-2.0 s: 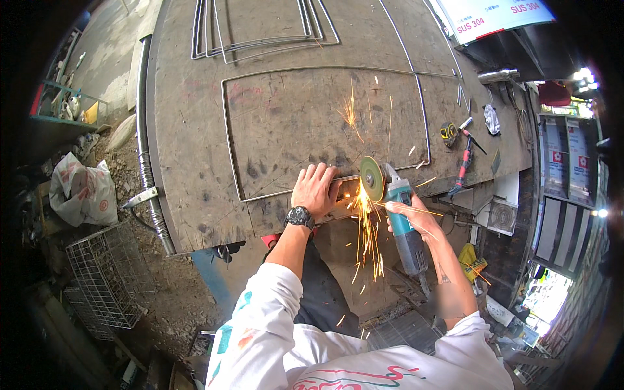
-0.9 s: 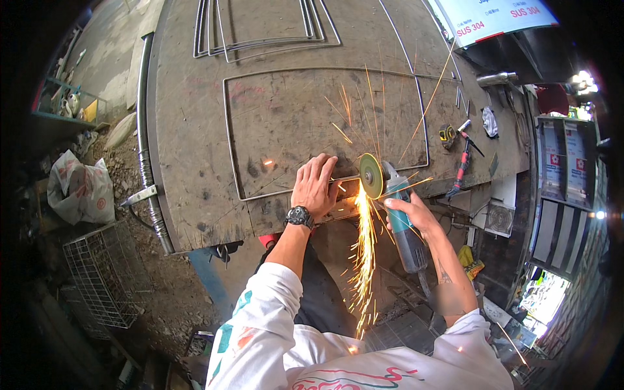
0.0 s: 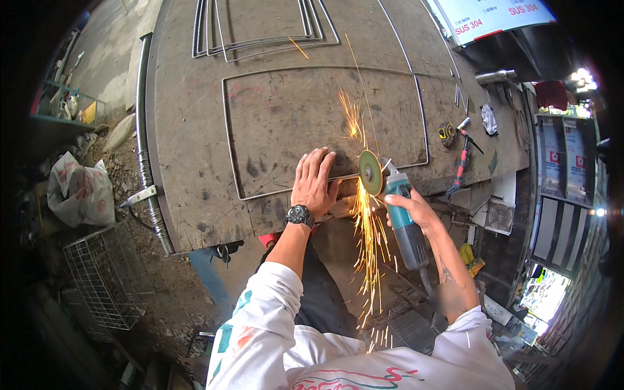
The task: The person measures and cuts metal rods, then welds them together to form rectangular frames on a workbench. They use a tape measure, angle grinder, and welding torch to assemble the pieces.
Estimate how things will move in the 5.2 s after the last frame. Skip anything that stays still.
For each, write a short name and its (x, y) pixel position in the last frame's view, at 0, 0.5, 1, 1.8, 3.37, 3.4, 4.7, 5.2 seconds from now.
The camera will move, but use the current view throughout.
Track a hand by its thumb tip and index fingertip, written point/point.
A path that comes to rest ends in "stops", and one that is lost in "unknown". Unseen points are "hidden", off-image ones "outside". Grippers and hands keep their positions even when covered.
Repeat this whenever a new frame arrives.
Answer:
teal angle grinder: (398, 206) (398, 207) (398, 209) (412, 215) (485, 158) (483, 156) (489, 155) (489, 155)
rectangular metal rod frame: (327, 127) (325, 126) (324, 125) (326, 118) (336, 117) (336, 117) (334, 119) (339, 140)
left hand: (337, 180)/(332, 151) (336, 181)/(331, 152) (336, 180)/(332, 153) (326, 177)/(326, 169) (345, 216)/(325, 208) (331, 223)/(313, 216) (307, 184)/(305, 178) (322, 204)/(323, 196)
right hand: (387, 197)/(389, 188) (386, 200)/(390, 190) (386, 203)/(389, 192) (427, 205)/(401, 209) (474, 163)/(477, 165) (472, 161)/(476, 163) (394, 173)/(393, 163) (396, 186)/(393, 182)

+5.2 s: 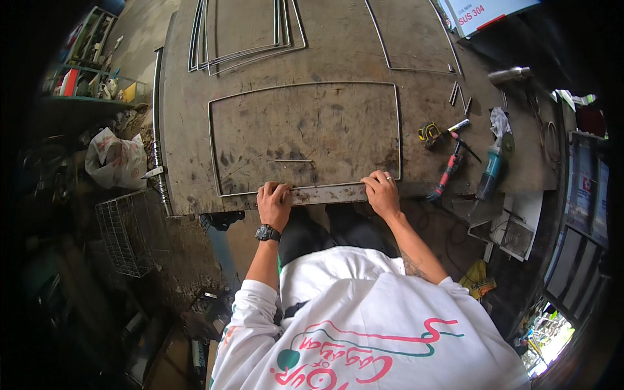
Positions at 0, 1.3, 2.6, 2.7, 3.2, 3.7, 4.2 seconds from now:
left hand: (287, 192)/(288, 186) (294, 188)/(291, 185) (339, 209)/(328, 185) (350, 211)/(333, 184) (350, 209)/(329, 181) (341, 207)/(323, 183) (262, 201)/(253, 186)
right hand: (367, 185)/(364, 181) (361, 181)/(366, 181) (355, 180)/(365, 183) (355, 180)/(365, 183) (356, 182)/(362, 183) (378, 181)/(377, 179) (369, 187)/(365, 181)

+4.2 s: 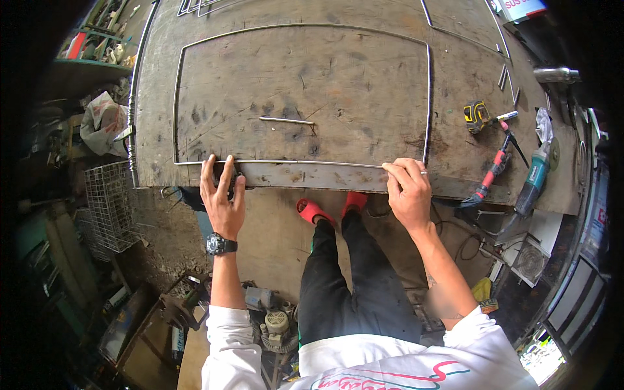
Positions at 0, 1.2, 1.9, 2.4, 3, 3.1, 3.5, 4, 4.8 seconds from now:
rectangular metal rod frame: (303, 96) (293, 96) (293, 96) (294, 95) (293, 96) (294, 95) (311, 92) (300, 95) (290, 94)
red and black welding torch: (497, 162) (497, 162) (497, 162) (497, 162) (497, 162) (497, 162) (497, 162) (499, 163) (377, 184)
left hand: (241, 177)/(231, 156) (261, 180)/(246, 157) (245, 163)/(242, 157) (269, 178)/(256, 159) (329, 200)/(321, 160) (332, 201)/(321, 159) (333, 204)/(321, 160) (334, 202)/(322, 158) (336, 198)/(323, 158)
right hand: (391, 175)/(387, 166) (330, 185)/(327, 162) (330, 186)/(325, 163) (329, 188)/(324, 164) (343, 192)/(334, 159) (344, 193)/(335, 159) (356, 194)/(351, 163) (490, 164)/(498, 170) (382, 177)/(394, 141)

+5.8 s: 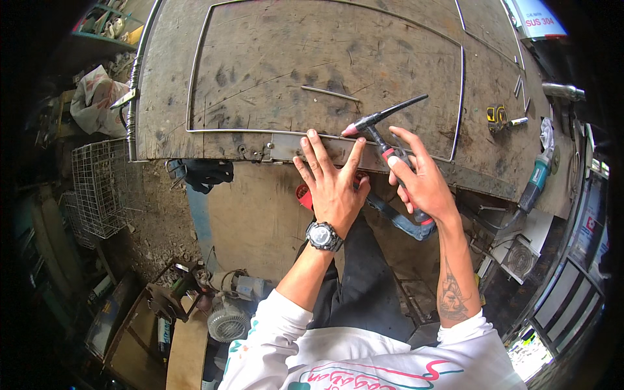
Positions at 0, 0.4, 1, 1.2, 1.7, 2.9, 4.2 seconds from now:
left hand: (364, 179)/(359, 140) (363, 180)/(360, 137) (305, 154)/(291, 129) (257, 136)/(257, 127) stops
right hand: (391, 160)/(390, 133) (396, 158)/(398, 130) (390, 167)/(393, 137) (388, 168)/(392, 138) (388, 168)/(391, 138) (385, 173)/(391, 145) (382, 178)/(391, 145)

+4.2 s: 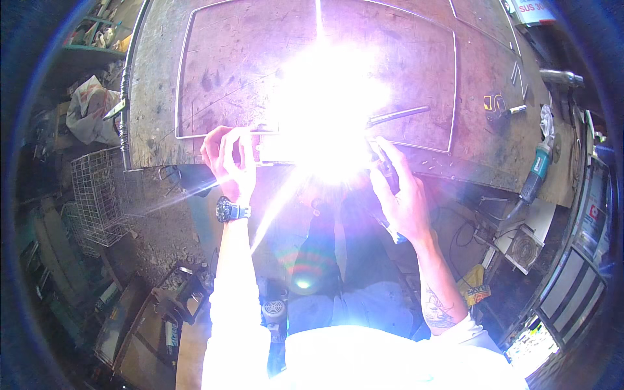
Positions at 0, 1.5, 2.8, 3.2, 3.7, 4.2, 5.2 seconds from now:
rectangular metal rod frame: (317, 69) (351, 21) outside (270, 67) (338, 53) (347, 55) (331, 69)
red and black welding torch: hidden (482, 149) (482, 149) (482, 149) (487, 162) (490, 175) (490, 206)
left hand: (246, 136)/(245, 129) (195, 86)/(169, 87) (43, 104)/(72, 102) (244, 155)/(272, 164) (376, 133)/(374, 128) (256, 143)/(271, 126) (238, 143)/(253, 134)
right hand: (376, 174)/(385, 139) (501, 135)/(508, 133) unknown

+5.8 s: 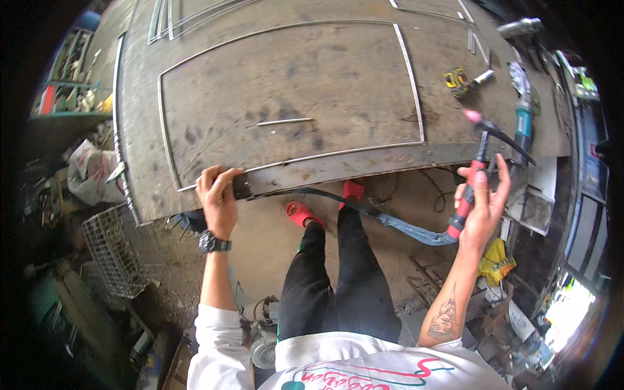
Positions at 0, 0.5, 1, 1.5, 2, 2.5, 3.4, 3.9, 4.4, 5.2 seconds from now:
rectangular metal rod frame: (291, 96) (280, 99) (276, 100) (278, 100) (280, 99) (278, 101) (278, 100) (281, 100) (288, 92) (291, 87)
red and black welding torch: (474, 177) (334, 182) (331, 184) (334, 182) (332, 186) (334, 186) (331, 188) (342, 186) (426, 202) (500, 267)
left hand: (229, 181)/(238, 171) (234, 179)/(242, 169) (232, 175)/(234, 164) (229, 178)/(224, 160) (221, 182)/(217, 160) (217, 179)/(215, 160) (212, 178)/(214, 160) (231, 177)/(233, 170) (225, 177)/(225, 170) (217, 172)/(215, 167)
right hand: (481, 171)/(495, 153) (333, 180)/(338, 151) (331, 184)/(338, 154) (333, 182)/(340, 150) (331, 187)/(339, 156) (333, 187)/(341, 156) (332, 193)/(341, 161) (342, 189)/(354, 159) (422, 200)/(441, 170) (494, 253)/(513, 232)

